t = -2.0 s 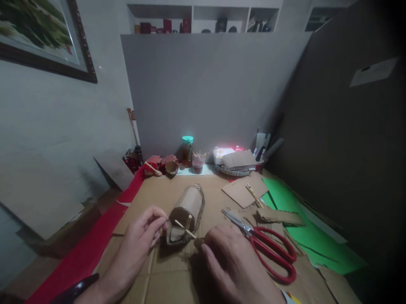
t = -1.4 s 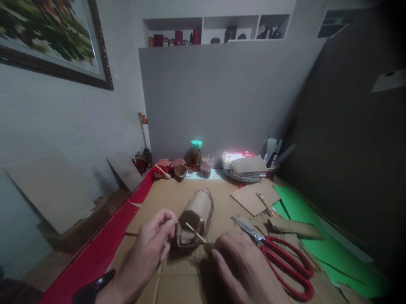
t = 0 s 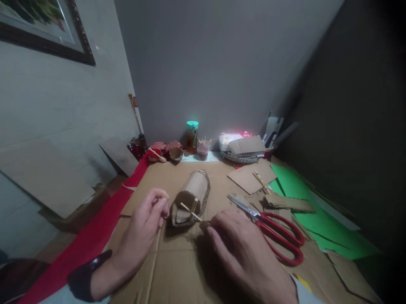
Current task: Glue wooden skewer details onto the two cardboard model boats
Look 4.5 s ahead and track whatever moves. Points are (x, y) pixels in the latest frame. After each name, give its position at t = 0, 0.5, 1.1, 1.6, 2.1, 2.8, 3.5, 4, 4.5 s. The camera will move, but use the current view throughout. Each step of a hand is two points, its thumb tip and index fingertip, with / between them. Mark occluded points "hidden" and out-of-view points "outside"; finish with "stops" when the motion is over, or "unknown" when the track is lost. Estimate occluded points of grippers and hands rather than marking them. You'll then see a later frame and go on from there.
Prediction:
left hand: (167, 198)/(168, 203) (169, 199)/(169, 203) (171, 201)/(157, 223) (178, 206)/(185, 200) (180, 205)/(187, 206) (180, 207)/(188, 207) stops
right hand: (208, 229)/(217, 244) (209, 228)/(218, 245) (210, 230)/(218, 245) (210, 229)/(217, 244) (209, 229)/(217, 243) (207, 233)/(218, 244) (205, 225)/(208, 225) (195, 219)/(197, 221) (195, 218)/(197, 222)

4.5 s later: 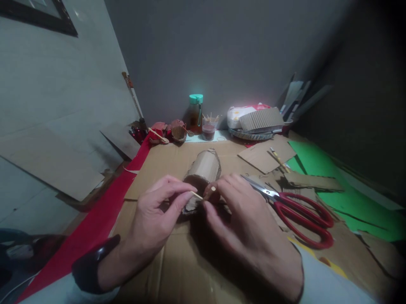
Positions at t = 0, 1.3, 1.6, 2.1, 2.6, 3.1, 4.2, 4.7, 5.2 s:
left hand: (189, 192)/(198, 193) (191, 200)/(199, 187) (192, 197)/(207, 194) (189, 199)/(210, 194) (188, 196)/(206, 195) (189, 198)/(205, 193) (169, 175)/(174, 172) (191, 188)/(176, 162) (198, 188)/(170, 158)
right hand: (207, 202)/(209, 206) (210, 202)/(211, 210) (208, 202)/(214, 213) (208, 203)/(208, 204) (214, 209)/(218, 220) (252, 181)/(254, 209) (250, 181)/(230, 179) (246, 174)/(237, 166) (267, 172)/(255, 163)

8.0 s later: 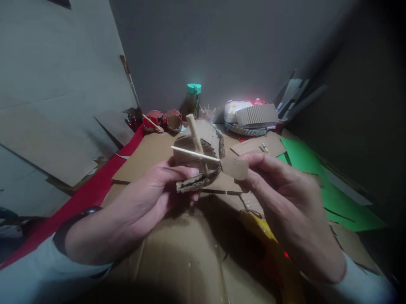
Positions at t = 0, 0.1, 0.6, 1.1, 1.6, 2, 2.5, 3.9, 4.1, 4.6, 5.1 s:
cardboard model boat with arched canopy and skewer oar: (199, 153) (194, 149) (191, 145) (209, 157) (207, 160) (204, 157) (201, 154) (216, 163) (217, 162) (213, 161) (213, 164)
left hand: (200, 177)/(202, 169) (195, 175)/(197, 165) (186, 172)/(193, 162) (197, 182)/(200, 174) (199, 186)/(202, 178) unknown
right hand: (237, 168)/(235, 177) (242, 162)/(242, 171) (251, 155)/(241, 163) (224, 180)/(228, 171) (234, 178)/(229, 178) (268, 144)/(267, 153) (222, 193)/(222, 169) (214, 191)/(213, 184) (215, 192)/(213, 181) (222, 196)/(216, 187) (213, 194)/(215, 200)

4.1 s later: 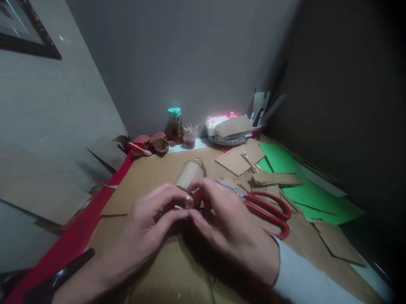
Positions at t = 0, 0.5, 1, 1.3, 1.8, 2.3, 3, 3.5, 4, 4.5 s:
left hand: (185, 208)/(191, 209) (183, 208)/(190, 210) (179, 203)/(192, 213) (177, 201)/(190, 212) (183, 207)/(190, 216) (185, 209)/(192, 223) (185, 206)/(186, 210) (185, 207)/(187, 218) (181, 204)/(182, 212) (183, 204)/(183, 212)
right hand: (194, 212)/(190, 201) (200, 214)/(193, 206) (194, 213)/(196, 219) (188, 219)/(194, 222) (190, 218)/(195, 224) (192, 216)/(198, 221) (196, 221)/(197, 219) (201, 204)/(196, 214) (203, 218)/(198, 209) (220, 198)/(215, 198)

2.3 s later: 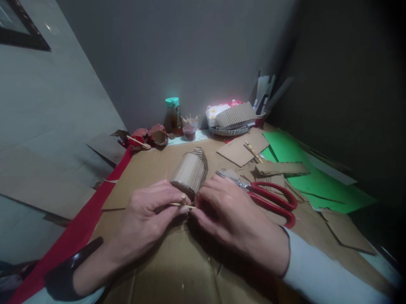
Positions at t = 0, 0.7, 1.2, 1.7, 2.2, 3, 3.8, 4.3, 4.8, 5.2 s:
cardboard model boat with arched canopy and skewer oar: (189, 178) (187, 178) (186, 178) (185, 176) (185, 177) (172, 173) (166, 175) (165, 179) (171, 176) (174, 176)
left hand: (187, 202)/(194, 216) (186, 198)/(187, 203) (186, 200)/(189, 211) (183, 197)/(184, 205) (184, 197)/(184, 205) (173, 185)/(176, 186) (174, 186)/(176, 184) (175, 190)/(178, 191) (178, 191)/(180, 181) (178, 195)/(178, 178)
right hand: (194, 208)/(201, 214) (198, 213)/(199, 212) (203, 197)/(199, 206) (206, 210)/(200, 202) (223, 190)/(218, 190) (215, 172)/(218, 182) (175, 203)/(185, 218) (205, 220)/(222, 251) unknown

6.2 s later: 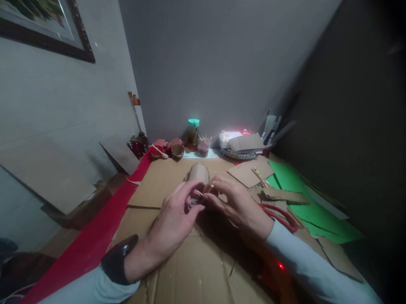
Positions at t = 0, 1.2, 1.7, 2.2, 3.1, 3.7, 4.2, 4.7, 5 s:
cardboard model boat with arched canopy and skewer oar: (198, 182) (197, 185) (188, 184) (180, 185) (167, 186) (178, 204) (186, 205) (202, 193) (201, 194)
left hand: (199, 202)/(204, 182) (194, 195)/(194, 186) (176, 190)/(183, 192) unknown
right hand: (205, 194)/(204, 198) (304, 298)/outside unknown

